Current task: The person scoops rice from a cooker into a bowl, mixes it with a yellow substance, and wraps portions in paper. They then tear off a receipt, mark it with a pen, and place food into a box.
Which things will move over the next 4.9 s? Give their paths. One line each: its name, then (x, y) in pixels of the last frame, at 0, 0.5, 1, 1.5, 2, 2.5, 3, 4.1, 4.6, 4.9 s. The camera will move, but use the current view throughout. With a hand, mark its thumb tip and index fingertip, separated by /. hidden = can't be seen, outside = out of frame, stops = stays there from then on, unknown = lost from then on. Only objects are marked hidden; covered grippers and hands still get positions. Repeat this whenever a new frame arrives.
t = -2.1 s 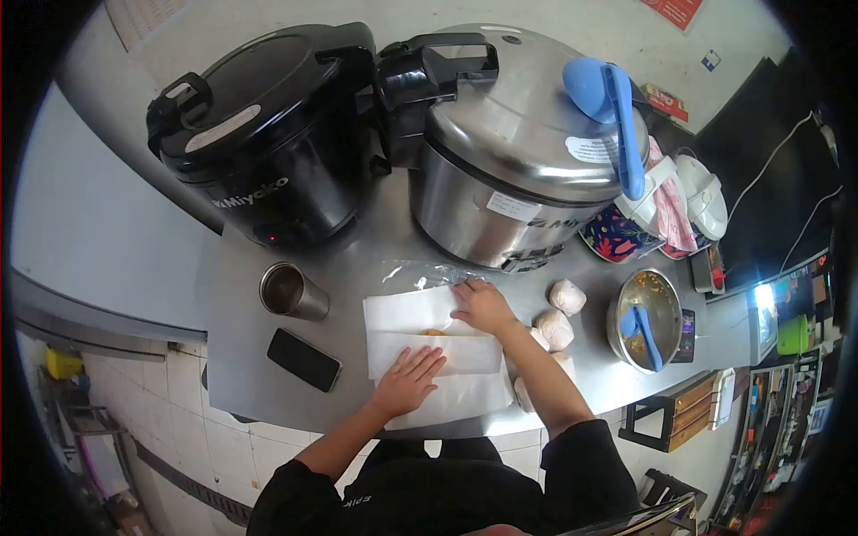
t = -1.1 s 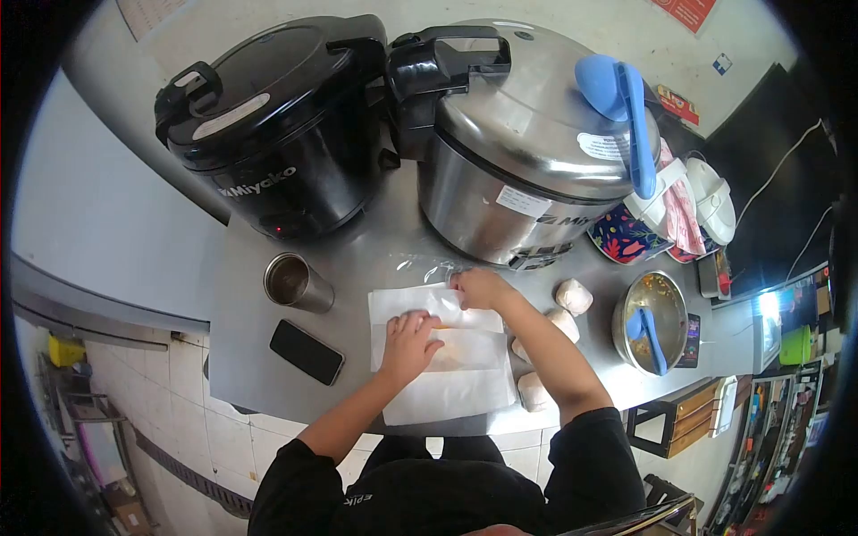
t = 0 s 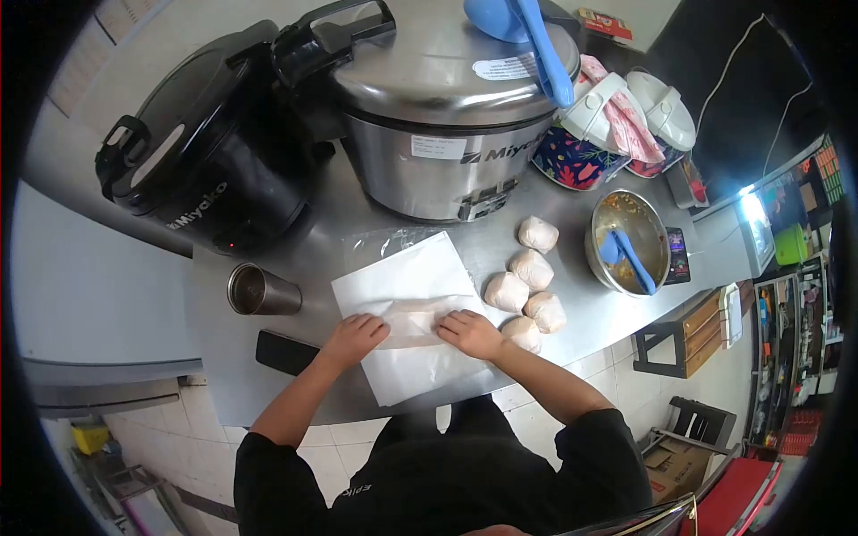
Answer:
paper-wrapped rice portion: (413, 323) (412, 318) (412, 323) (435, 312) (450, 338) hidden hidden hidden hidden hidden
left hand: (376, 337)/(380, 331) (384, 331)/(382, 320) (389, 340)/(392, 335) (419, 344)/(410, 320) (437, 336)/(440, 320) (439, 309)/(425, 296) (691, 355)/(692, 344) unknown
right hand: (450, 339)/(442, 331) (444, 330)/(441, 317) (437, 322)/(440, 319) (434, 304)/(442, 290) (458, 326)/(469, 313) (657, 436)/(668, 423) (692, 432)/(692, 426) unknown

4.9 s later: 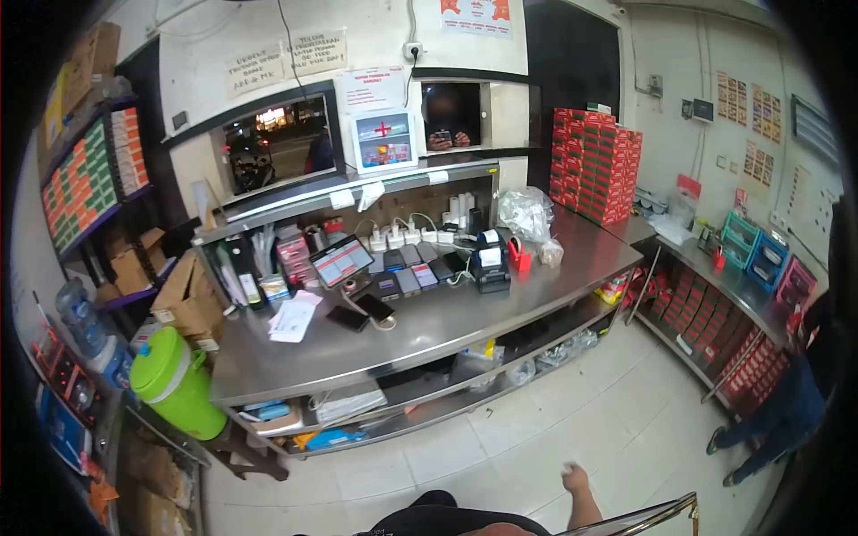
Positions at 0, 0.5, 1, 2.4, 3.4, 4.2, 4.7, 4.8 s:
left hand: outside/(347, 533) (448, 378)/(444, 384) (404, 284)/(392, 283) (440, 312)/(428, 306) (428, 313)/(415, 308) (420, 312)/(411, 307) (339, 199)/(326, 197) (347, 196)/(335, 190)
right hand: (563, 473)/(567, 465) (525, 365)/(521, 362) (569, 265)/(562, 258) (559, 255)/(558, 238) (538, 187)/(541, 176) (385, 183)/(387, 176) (381, 184)/(381, 178) (381, 187)/(379, 179)

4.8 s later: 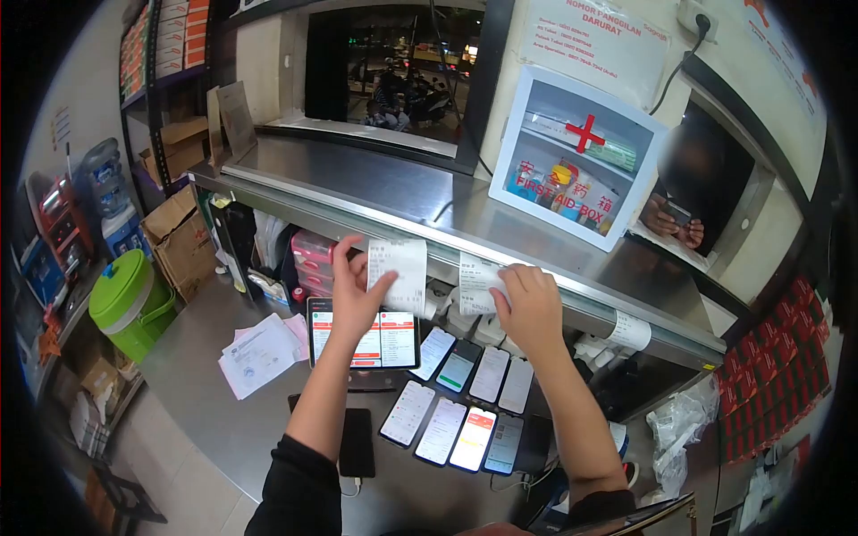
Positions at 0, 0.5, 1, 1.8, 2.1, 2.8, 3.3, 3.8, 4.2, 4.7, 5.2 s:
wide ShopeeFood receipt: (397, 275) (439, 347) (543, 395) (688, 286) (679, 292) (704, 279) stops
curled white receipt: (480, 284) (524, 302) (581, 322) (544, 308) (590, 325) (604, 324) (595, 325) stops
long white receipt: (574, 502) (574, 502) (574, 502) (574, 502) (574, 502) (575, 500) (583, 531) (618, 480) (596, 451) (544, 383) (539, 324)
left hand: (391, 274)/(371, 239) (429, 405)/(426, 297) (520, 436)/(527, 319) (525, 310)/(527, 282) (574, 327)/(584, 303) (581, 332)/(610, 311) (603, 380)/(620, 350) (646, 437)/(639, 437) (629, 393)/(621, 384) (568, 321)/(560, 315) (546, 308)/(554, 293)
right hand: (494, 294)/(501, 270) (546, 318)/(555, 287) (549, 463)/(564, 392) (686, 293)/(698, 267) (670, 297)/(678, 285) (588, 508)/(594, 509) outside (616, 522)/(613, 508) (598, 518)/(590, 507) (551, 446)/(545, 439) (526, 433)/(529, 415)

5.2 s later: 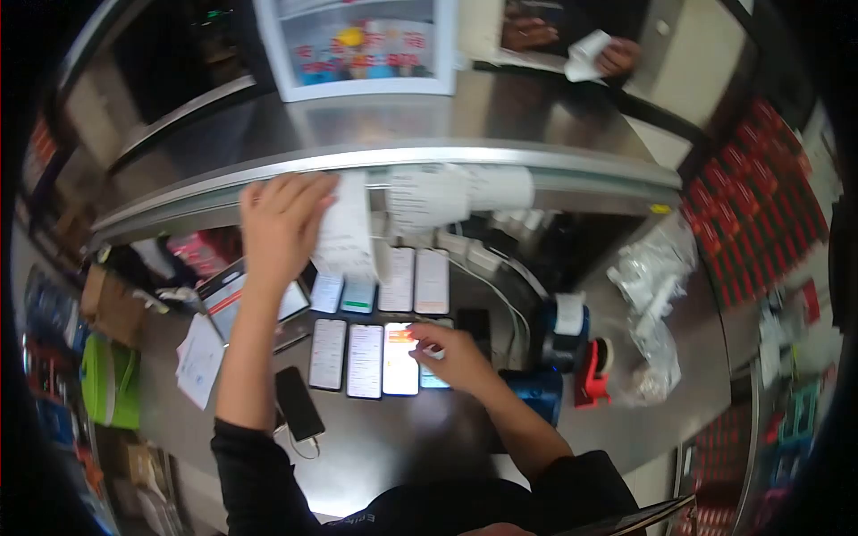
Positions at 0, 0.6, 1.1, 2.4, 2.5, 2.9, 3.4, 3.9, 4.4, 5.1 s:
long white receipt: (345, 225) (348, 193) (348, 193) hidden hidden hidden hidden hidden hidden hidden
narrow order slip with black header: (568, 314) (588, 312) (578, 488) hidden hidden hidden hidden hidden hidden hidden
left hand: (330, 204)/(331, 182) (332, 258)/(319, 213) (603, 472)/(617, 445) unknown
right hand: (412, 355)/(410, 331) (581, 320)/(587, 315) (584, 513)/(583, 497) unknown

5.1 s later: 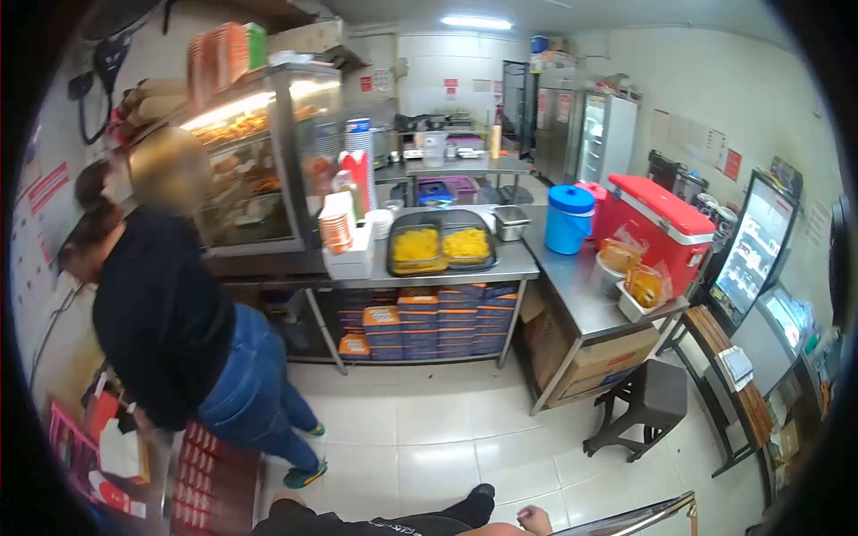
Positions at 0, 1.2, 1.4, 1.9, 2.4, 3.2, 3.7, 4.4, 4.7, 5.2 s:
left hand: (305, 502)/(300, 499) (540, 391)/(526, 394) (543, 401)/(529, 405) outside outside unknown
right hand: (507, 523)/(517, 513) (579, 352)/(578, 351) (576, 360)/(574, 359) (575, 426)/(571, 424) (480, 484)/(474, 485) (135, 518)/(125, 507) unknown

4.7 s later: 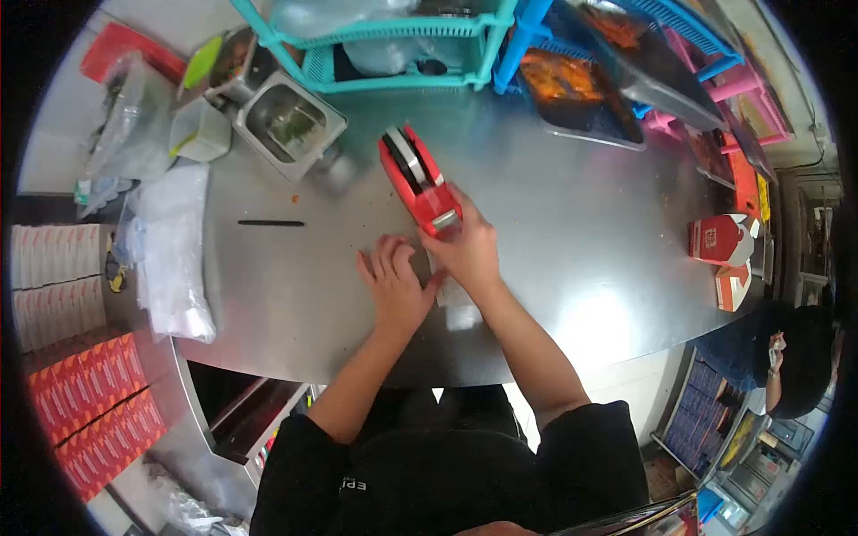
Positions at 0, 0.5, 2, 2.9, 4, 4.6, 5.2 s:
black pen: (271, 222) (297, 239) (416, 294) (417, 289) (486, 289) (492, 278) (477, 289)
left hand: (439, 271)/(408, 242) (297, 244)/(294, 231) (427, 289)/(426, 275) (438, 305)/(433, 296) (440, 310)/(438, 299) stops
right hand: (426, 232)/(456, 187) (522, 301)/(527, 289) (703, 312)/(696, 315) (700, 306)/(694, 311) (464, 272)/(467, 263) (470, 259)/(471, 259) (454, 274)/(457, 271)

